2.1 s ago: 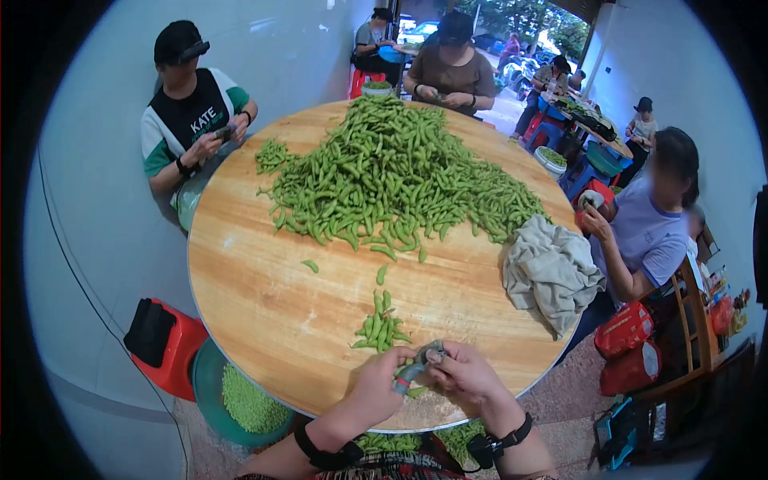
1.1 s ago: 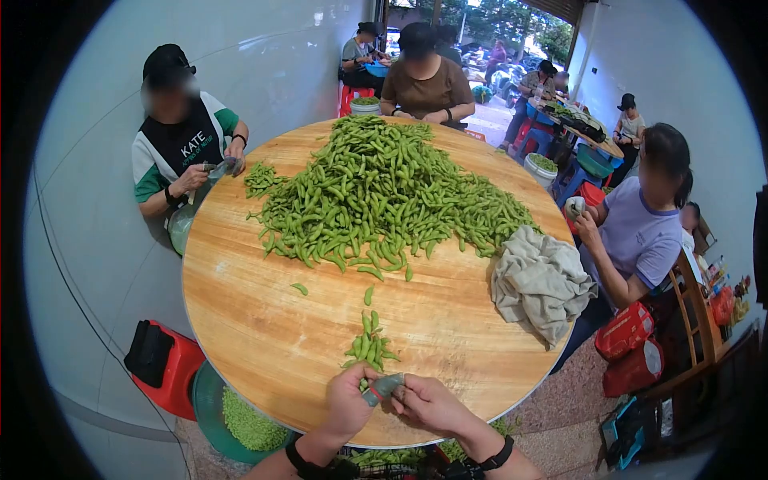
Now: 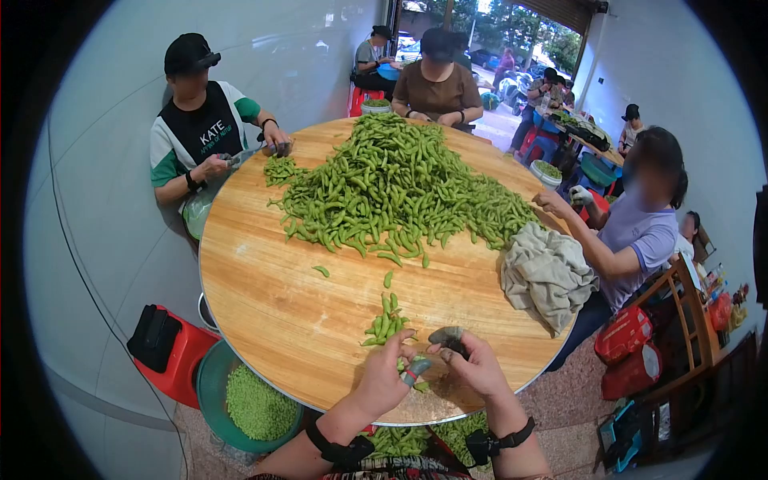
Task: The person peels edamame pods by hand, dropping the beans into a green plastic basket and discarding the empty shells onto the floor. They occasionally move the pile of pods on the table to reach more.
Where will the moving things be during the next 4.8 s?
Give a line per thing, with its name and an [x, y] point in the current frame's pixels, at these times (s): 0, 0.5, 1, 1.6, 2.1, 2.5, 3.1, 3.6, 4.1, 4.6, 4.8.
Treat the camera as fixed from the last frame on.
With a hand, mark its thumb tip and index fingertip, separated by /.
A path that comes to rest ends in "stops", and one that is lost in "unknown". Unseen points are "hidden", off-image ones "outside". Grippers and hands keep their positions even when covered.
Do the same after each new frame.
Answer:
green edamame pod: hidden hidden hidden hidden [409, 356] [410, 361] [416, 355] [416, 359] [411, 366] [410, 382] [402, 376]
left hand: [421, 366]/[412, 333] [423, 376]/[434, 365] [272, 363]/[288, 354] [368, 372]/[372, 350] [405, 342]/[401, 340] [406, 357]/[403, 348] [417, 364]/[414, 358] [400, 360]/[413, 353] [403, 361]/[405, 360] [405, 377]/[419, 375] [391, 364]/[409, 361]
right hand: [437, 354]/[433, 340] [434, 358]/[430, 344] [419, 366]/[424, 364] [402, 345]/[408, 341] [424, 359]/[418, 375] [423, 362]/[417, 376] [425, 365]/[421, 366] [425, 371]/[418, 376] [416, 376]/[419, 379] [425, 364]/[416, 362] [416, 380]/[412, 376]

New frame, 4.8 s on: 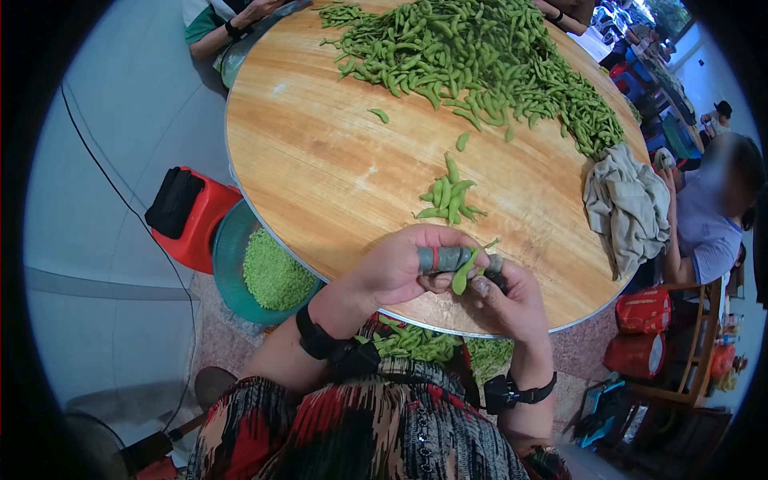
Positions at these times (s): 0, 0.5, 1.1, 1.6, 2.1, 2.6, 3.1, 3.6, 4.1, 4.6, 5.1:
green edamame pod: hidden [476, 284] [475, 281] [478, 262] [507, 262] [521, 256] hidden hidden hidden hidden hidden
green edamame pod: hidden hidden hidden hidden hidden hidden hidden [466, 259] [467, 275] hidden hidden
left hand: [457, 252]/[481, 253] [488, 270]/[492, 260] [475, 272]/[473, 275] [473, 268]/[480, 249] [465, 280]/[485, 256] [459, 260]/[466, 249] [447, 227]/[453, 215] [460, 249]/[462, 240] [467, 267]/[467, 263] [464, 267]/[461, 255] [434, 241]/[446, 234]
right hand: [479, 281]/[474, 274] [491, 272]/[485, 273] [489, 277]/[475, 282] [484, 270]/[472, 266] [490, 258]/[493, 247] [519, 244]/[520, 244] [491, 211]/[495, 202] [483, 255]/[471, 266] [479, 272]/[467, 287] [477, 265]/[473, 267] [472, 215]/[473, 207]

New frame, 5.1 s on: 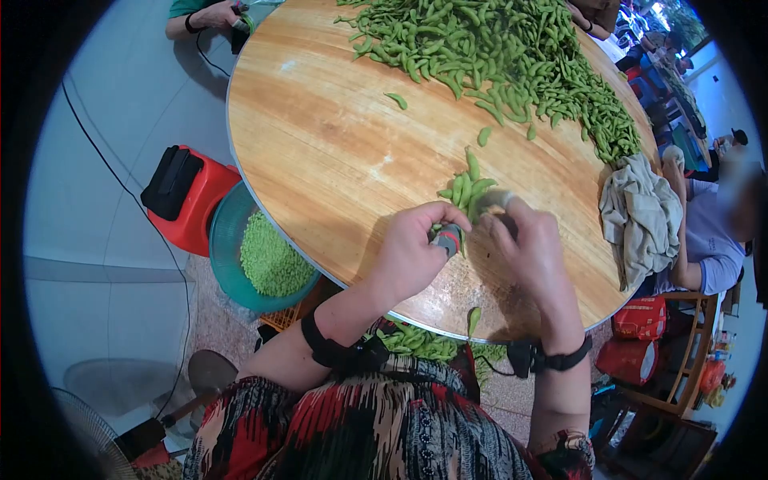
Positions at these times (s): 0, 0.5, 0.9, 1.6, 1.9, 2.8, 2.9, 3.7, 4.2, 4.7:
green edamame pod: hidden [487, 242] [483, 265] [480, 258] hidden hidden hidden hidden hidden hidden
green edamame pod: hidden hidden hidden hidden hidden [501, 261] [500, 261] [497, 258] [503, 235] [511, 248]
left hand: [452, 243]/[466, 236] [487, 257]/[490, 238] [486, 252]/[487, 252] [484, 270]/[486, 263] [470, 252]/[482, 240] [503, 246]/[506, 248] [502, 244]/[504, 249] [496, 246]/[497, 220] [488, 251]/[510, 220] [501, 263]/[523, 235]
right hand: [495, 219]/[496, 210] [501, 255]/[511, 243] [503, 279]/[488, 293] [496, 273]/[485, 273] [510, 226]/[506, 224] [525, 272]/[503, 281] [522, 272]/[503, 282] [505, 257]/[496, 258] [505, 244]/[496, 251] [514, 256]/[511, 251]

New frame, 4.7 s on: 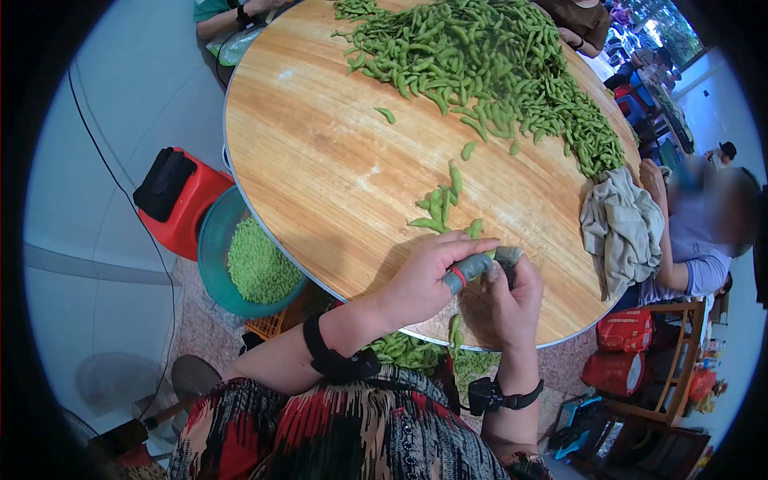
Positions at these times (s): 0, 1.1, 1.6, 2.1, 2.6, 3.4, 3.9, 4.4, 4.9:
green edamame pod: [490, 256] [490, 284] [473, 282] hidden hidden hidden hidden hidden hidden
green edamame pod: hidden [476, 236] [476, 236] [476, 236] [475, 270] [475, 273] [489, 292] hidden hidden
green edamame pod: hidden hidden hidden [470, 232] [470, 232] [470, 232] [476, 236] [470, 264] [468, 277]
left hand: [479, 269]/[500, 242] [478, 280]/[487, 267] [466, 274]/[476, 266] [445, 225]/[457, 211] [467, 261]/[474, 250] [473, 270]/[478, 262] [481, 292]/[498, 275] [470, 257]/[475, 249] [474, 262]/[471, 262]
right hand: [492, 263]/[489, 259] [509, 255]/[512, 251] [495, 268]/[501, 256] [495, 237]/[495, 219] [486, 270]/[474, 278] [494, 274]/[481, 280] [482, 257]/[492, 247] [497, 261]/[478, 276] [473, 278]/[462, 289]

